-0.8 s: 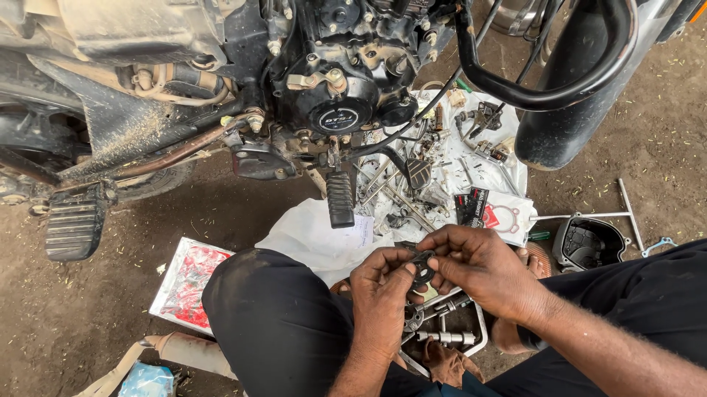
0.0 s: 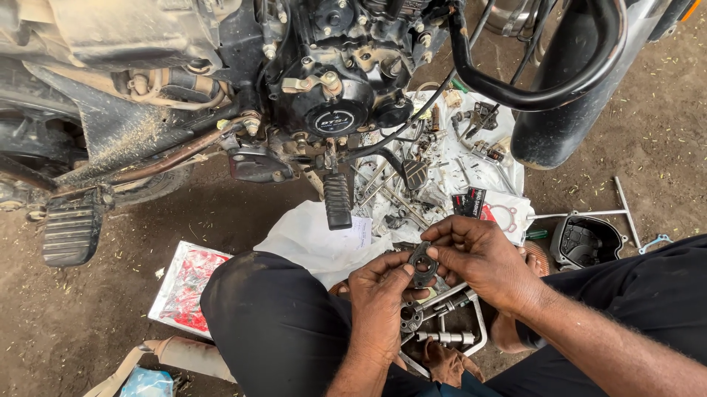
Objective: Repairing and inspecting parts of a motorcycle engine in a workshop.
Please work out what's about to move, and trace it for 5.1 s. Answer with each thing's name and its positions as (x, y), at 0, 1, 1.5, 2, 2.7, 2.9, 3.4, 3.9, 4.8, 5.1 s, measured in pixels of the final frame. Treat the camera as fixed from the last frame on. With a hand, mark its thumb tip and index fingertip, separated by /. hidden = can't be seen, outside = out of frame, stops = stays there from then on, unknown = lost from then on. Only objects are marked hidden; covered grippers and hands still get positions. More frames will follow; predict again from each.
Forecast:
left hand: (409, 264)/(417, 259) (422, 284)/(423, 281) (403, 260)/(415, 260) (403, 258)/(414, 273) (410, 272)/(414, 270) (410, 272)/(416, 270) (408, 265)/(414, 269) (396, 259)/(411, 272) (407, 275)/(412, 273) (409, 275)/(414, 278)
right hand: (430, 252)/(425, 242) (427, 261)/(418, 247) (431, 259)/(425, 244) (431, 264)/(421, 249) (426, 272)/(419, 248) (425, 274)/(417, 249) (429, 267)/(422, 249) (429, 265)/(422, 250) (427, 270)/(419, 249) (428, 278)/(418, 253)

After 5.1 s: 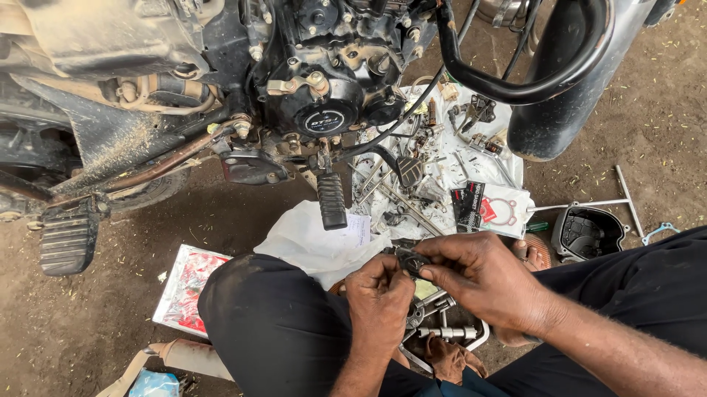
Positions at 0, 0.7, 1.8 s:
right hand: (426, 276)/(415, 251) (421, 272)/(414, 249) (426, 255)/(425, 263)

